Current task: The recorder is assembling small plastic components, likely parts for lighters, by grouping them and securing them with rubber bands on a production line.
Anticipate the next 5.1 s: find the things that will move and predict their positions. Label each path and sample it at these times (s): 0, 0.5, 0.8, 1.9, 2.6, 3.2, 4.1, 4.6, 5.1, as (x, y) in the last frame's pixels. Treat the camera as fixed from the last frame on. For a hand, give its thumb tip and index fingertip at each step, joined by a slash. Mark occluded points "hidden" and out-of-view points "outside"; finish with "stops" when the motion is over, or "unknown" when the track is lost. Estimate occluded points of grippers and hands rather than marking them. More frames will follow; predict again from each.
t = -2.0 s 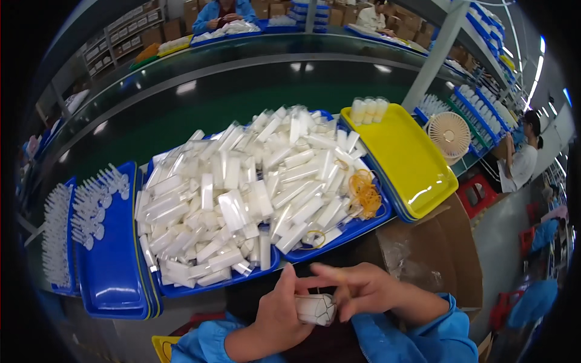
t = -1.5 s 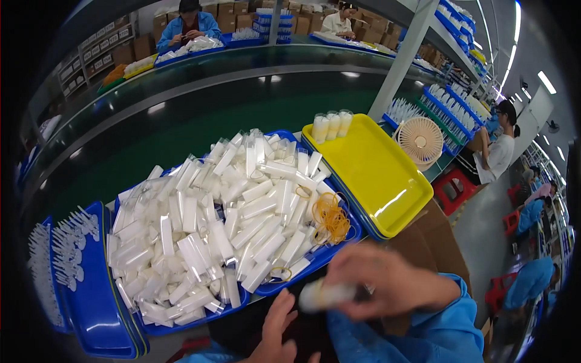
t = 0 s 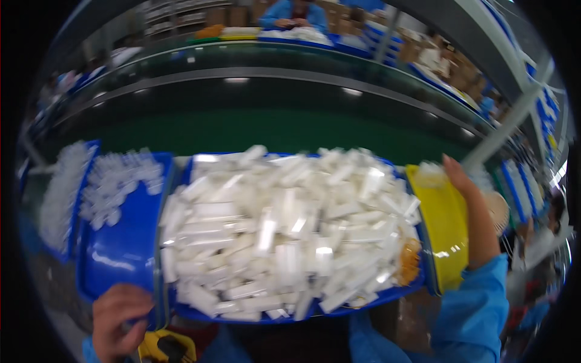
banded bundle of white wedges: (445, 174) (451, 178) (456, 182) stops
white four-pronged plastic base: hidden (108, 191) (108, 187) (309, 356) outside (297, 355) (327, 349) (325, 349) (308, 362)
white wedge in clear sleeve: hidden hidden (307, 214) (372, 310) (362, 350) (320, 342) (347, 345) (344, 345) (332, 345)
white wedge in clear sleeve: hidden hidden hidden hidden hidden hidden (363, 300) (367, 320) outside
left hand: (148, 328)/(149, 311) (118, 217)/(117, 204) (113, 208)/(113, 199) outside outside (299, 362)/(293, 351) outside (315, 362)/outside outside/(306, 357)
right hand: (443, 161)/(444, 157) (399, 160)/(393, 140) (324, 212)/(308, 200) (373, 311)/(372, 265) (365, 355)/(364, 339) (368, 283)/(367, 256) (376, 293)/(366, 287) (381, 305)/(370, 307) outside/(328, 359)

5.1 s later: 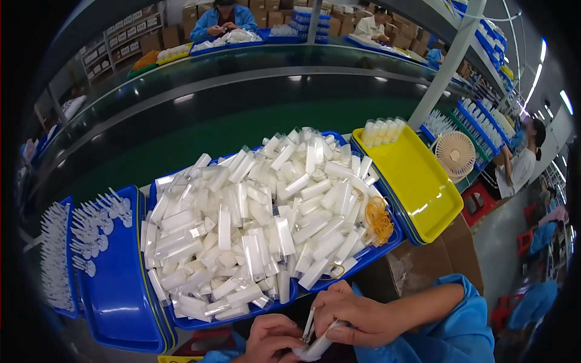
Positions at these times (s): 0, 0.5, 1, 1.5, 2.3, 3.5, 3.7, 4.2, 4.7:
white four-pronged plastic base: (305, 345) (284, 345) (301, 340) (312, 340) (309, 344) (279, 348) (280, 347) (292, 345) (310, 341)
white wedge in clear sleeve: (317, 321) (301, 323) (321, 321) (328, 323) (324, 330) (302, 318) (292, 319) (308, 318) (327, 316)
white wedge in clear sleeve: (321, 343) (293, 320) (303, 315) (307, 316) (307, 317) (275, 313) (270, 316) (278, 310) (295, 308)
white wedge in clear sleeve: hidden (292, 185) (316, 271) (338, 284) (345, 306) (288, 324) (289, 323) (294, 314) (312, 314)
white wedge in clear sleeve: hidden hidden hidden hidden hidden hidden (253, 188) (301, 206) (315, 276)
left hand: (308, 351)/(300, 340) (295, 351)/(283, 344) (305, 347)/(305, 349) (309, 346)/(318, 350) (306, 351)/(313, 353) (287, 351)/(277, 340) (289, 350)/(277, 341) (303, 349)/(294, 340) (319, 350)/(312, 339)
right hand: (328, 338)/(317, 335) (304, 190)/(294, 177) (338, 265)/(322, 254) (343, 254)/(337, 263) (347, 280)/(344, 286) (260, 220)/(260, 205) (262, 195)/(252, 174) (282, 231)/(281, 195) (315, 285)/(284, 243)

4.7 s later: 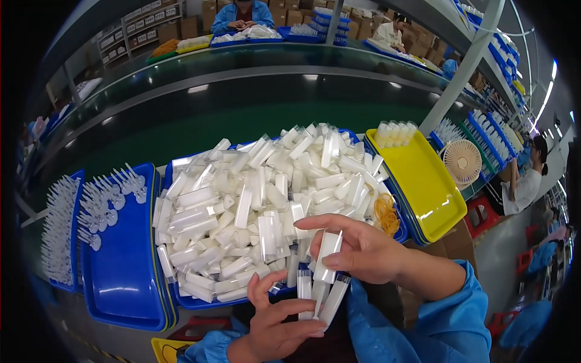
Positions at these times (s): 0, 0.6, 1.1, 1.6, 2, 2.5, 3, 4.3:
white four-pronged plastic base: (315, 325) (325, 333) (337, 354) hidden hidden hidden hidden hidden
white wedge in clear sleeve: (334, 300) (347, 313) hidden hidden hidden hidden hidden hidden
white wedge in clear sleeve: (304, 290) (325, 301) hidden hidden hidden hidden hidden hidden
white wedge in clear sleeve: (328, 257) (351, 286) hidden hidden hidden hidden hidden hidden
banded bundle of white wedges: hidden hidden (340, 344) (329, 335) (326, 332) (323, 325) (321, 319) (322, 319)
yellow rubber band: hidden hidden (344, 257) (344, 257) (373, 230) (367, 120) stops
yellow rubber band: hidden hidden hidden hidden hidden (382, 197) (388, 177) (313, 355)
left hand: (323, 334)/(317, 323) (330, 339)/(334, 328) outside/(342, 305) (345, 350)/(337, 342) (340, 347)/(333, 337) (337, 339)/(331, 329) (341, 332)/(333, 326) (338, 331)/(296, 261)
right hand: (328, 264)/(300, 225) (352, 286)/(338, 248) (349, 352)/(339, 332) (353, 267)/(359, 251) (367, 240)/(369, 232) (389, 195)/(387, 190) (398, 173)/(399, 170) outside

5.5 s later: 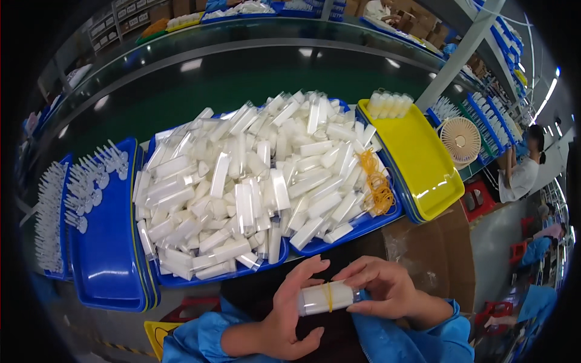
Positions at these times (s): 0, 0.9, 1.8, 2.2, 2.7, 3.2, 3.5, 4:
banded bundle of white wedges: (327, 298) (411, 105) stops
white four-pronged plastic base: hidden hidden (79, 187) (133, 316) (267, 306) (294, 302) (300, 307) (299, 316)
white wedge in clear sleeve: hidden hidden hidden (245, 148) (306, 226) (326, 249) (336, 268) (323, 298)
left hand: (322, 324)/(311, 263) (100, 284)/(93, 265) (84, 196)/(84, 188) (143, 328)/(129, 320) (264, 320)/(265, 318) (287, 317)/(289, 315) (291, 323)/(296, 324) (294, 319)/(299, 317)
right hand: (351, 309)/(347, 286) (409, 99)/(415, 97) (257, 151)/(234, 147) (261, 149)/(252, 144) (314, 225)/(292, 206) (334, 238)/(311, 202) (346, 261)/(325, 222) (334, 299)/(313, 276)

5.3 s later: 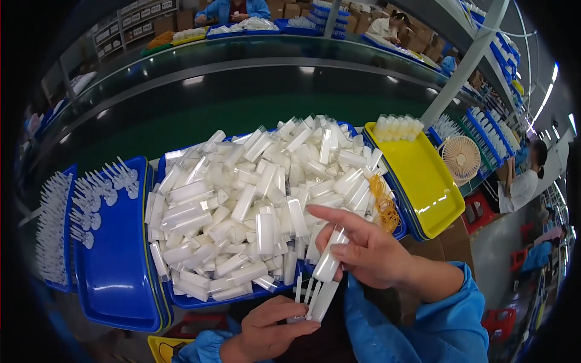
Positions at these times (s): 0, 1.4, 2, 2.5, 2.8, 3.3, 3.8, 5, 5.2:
white four-pronged plastic base: (305, 309) (313, 343) (278, 354) (295, 346) (332, 342) (332, 339) (331, 346) (289, 361) (295, 362)
white wedge in clear sleeve: (323, 301) (331, 333) (295, 343) (312, 334) (346, 332) (345, 331) (343, 342) (308, 343) (314, 344)
white wedge in clear sleeve: (331, 255) (326, 324) (290, 340) (300, 328) (330, 324) (329, 323) (331, 329) (288, 333) (292, 332)
white wedge in clear sleeve: hidden hidden hidden hidden (366, 299) (361, 296) (358, 318) (301, 341) (306, 340)
left hand: (305, 323)/(314, 327) (313, 347)/(309, 336) outside/(272, 358) (291, 357)/(299, 352) (320, 353)/(335, 351) (320, 350)/(334, 348) (319, 356)/(335, 354) outside/(289, 357) outside/(294, 360)
right hand: (336, 249)/(314, 208) (335, 337)/(323, 304) (302, 296)/(297, 288) (334, 304)/(321, 288) (370, 299)/(365, 255) (365, 296)/(354, 258) (362, 312)/(348, 285) (280, 274)/(273, 264) (293, 285)/(286, 276)

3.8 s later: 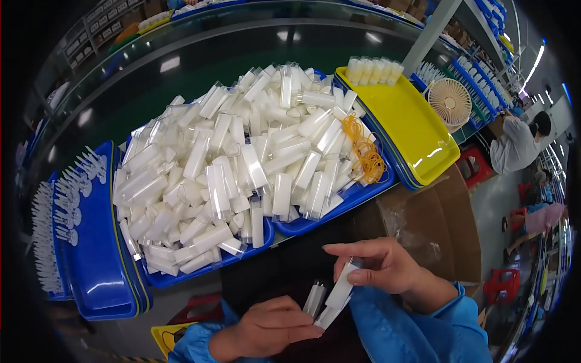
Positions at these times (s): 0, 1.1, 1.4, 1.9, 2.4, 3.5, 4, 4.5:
white four-pronged plastic base: (316, 320) (269, 340) (274, 341) (315, 323) (316, 317) (317, 332) (317, 323) (314, 329)
white wedge in clear sleeve: (330, 315) (288, 318) (294, 319) (336, 305) (337, 300) (337, 312) hidden hidden
white wedge in clear sleeve: (314, 299) (264, 307) (268, 306) (311, 292) (314, 283) (316, 300) hidden hidden
white wedge in clear sleeve: (343, 285) (281, 315) (284, 315) (325, 296) (327, 291) hidden hidden hidden
white wedge in clear sleeve: hidden hidden hidden (348, 262) (348, 256) (343, 279) hidden hidden
left hand: (304, 332)/(320, 330) (271, 344)/(268, 335) (276, 347)/(273, 339) (313, 333)/(320, 327) (317, 328)/(319, 321) (315, 338)/(319, 329) (319, 329)/(314, 314) (286, 286)/(330, 262)
right hand: (348, 279)/(327, 246) (265, 241)/(255, 231) (280, 252)/(271, 243) (357, 258)/(344, 249) (352, 246)/(327, 216) (345, 273)/(325, 239) (329, 298)/(307, 264) (324, 313)/(296, 269)

